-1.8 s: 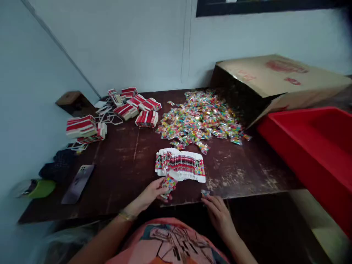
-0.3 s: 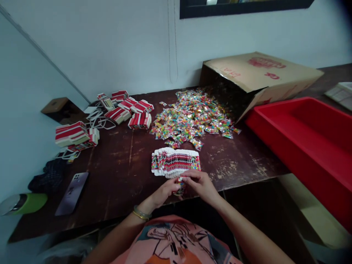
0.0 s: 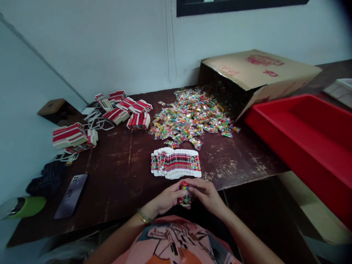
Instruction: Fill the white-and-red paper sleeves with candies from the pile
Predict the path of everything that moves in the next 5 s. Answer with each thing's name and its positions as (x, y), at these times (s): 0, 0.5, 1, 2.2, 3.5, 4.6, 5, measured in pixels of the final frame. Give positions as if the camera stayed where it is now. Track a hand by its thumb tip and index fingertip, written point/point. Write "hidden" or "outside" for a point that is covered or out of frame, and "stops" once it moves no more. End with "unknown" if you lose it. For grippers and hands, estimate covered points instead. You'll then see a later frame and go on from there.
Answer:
colorful printed paper sleeve: (195, 163) (191, 160) (178, 197) (181, 216) (160, 205) (183, 187) (183, 194)
left hand: (187, 193)/(192, 182) (184, 190)/(188, 188) (183, 192)/(187, 184) (182, 205)/(183, 207) (164, 211)/(167, 205) (189, 193)/(188, 180) (186, 188)/(191, 190)
right hand: (194, 189)/(187, 183) (194, 168)/(190, 160) (185, 195)/(179, 186) (186, 210)/(184, 205) (208, 170)/(206, 162) (190, 175)/(186, 174) (185, 189)/(182, 181)

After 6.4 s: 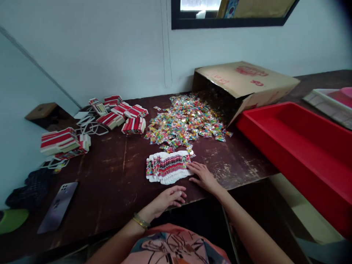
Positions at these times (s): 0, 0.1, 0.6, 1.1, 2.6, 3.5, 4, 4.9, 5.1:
colorful printed paper sleeve: (186, 161) (187, 160) (177, 198) (177, 206) (164, 221) (173, 193) (172, 196) (168, 203) (167, 202)
small clear candy packet: (191, 152) (191, 152) (191, 152) (191, 152) (191, 152) (184, 202) hidden hidden hidden
left hand: (181, 194)/(186, 191) (180, 195)/(185, 194) (186, 203)/(187, 200) (183, 199)/(181, 195) (170, 222)/(173, 200) (178, 200)/(179, 191) (179, 201)/(181, 191) (172, 192)/(181, 191) (173, 200)/(178, 193)
right hand: (192, 177)/(188, 167) (190, 172)/(187, 169) (181, 191)/(179, 185) (182, 199)/(181, 196) (170, 217)/(161, 213) (191, 201)/(188, 194) (178, 193)/(174, 195) (176, 191)/(170, 189) (174, 194)/(167, 189)

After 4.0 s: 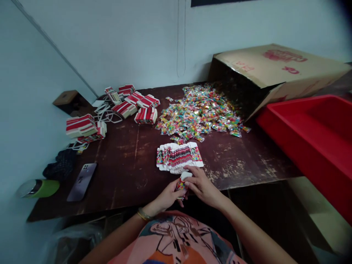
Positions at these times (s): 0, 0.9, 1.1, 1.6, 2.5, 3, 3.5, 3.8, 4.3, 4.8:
colorful printed paper sleeve: (196, 154) (196, 154) (196, 154) (196, 154) (182, 196) (179, 198) (181, 209) (177, 208) stops
left hand: (188, 191)/(189, 182) (181, 181)/(190, 181) (181, 188)/(187, 183) (184, 181)/(187, 180) (188, 196)/(190, 192) (185, 191)/(182, 185) (181, 200)/(182, 185) (177, 201)/(182, 186) (180, 206)/(184, 189) (181, 206)/(183, 188)
right hand: (187, 183)/(183, 184) (185, 180)/(179, 178) (184, 183)/(177, 178) (208, 170)/(203, 165) (185, 186)/(184, 184) (183, 190)/(183, 186) (182, 204)/(182, 202) (177, 199)/(174, 199) (182, 195)/(179, 198) (183, 205)/(172, 203)

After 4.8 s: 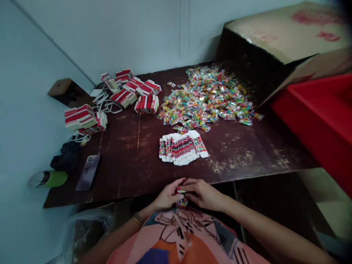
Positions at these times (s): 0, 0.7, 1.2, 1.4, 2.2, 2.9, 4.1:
colorful printed paper sleeve: (181, 199) (172, 172) (189, 188) (191, 193) (189, 188) (189, 192) hidden
colorful printed paper sleeve: (199, 144) (199, 144) (199, 144) (199, 144) (199, 144) (199, 144) (184, 194)
small clear candy packet: hidden (224, 155) (196, 177) (192, 176) hidden hidden hidden
small clear candy packet: hidden (222, 148) (216, 158) stops
left hand: (185, 198)/(187, 180) (172, 176)/(172, 166) (193, 192)/(196, 183) (194, 197)/(197, 181) (190, 185)/(195, 182) (192, 188)/(198, 179) (193, 188)/(194, 184)
right hand: (187, 198)/(175, 196) (226, 159)/(224, 153) (195, 168)/(194, 164) (189, 171)/(185, 168) (187, 185)/(185, 178) (199, 182)/(191, 177) (188, 179)/(185, 175)

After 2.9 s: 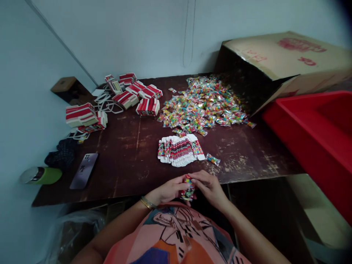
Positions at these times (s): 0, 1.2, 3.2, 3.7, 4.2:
colorful printed paper sleeve: (196, 147) (182, 193) hidden (184, 200) (162, 200)
right hand: (197, 181)/(190, 177) (186, 179)/(183, 175) unknown

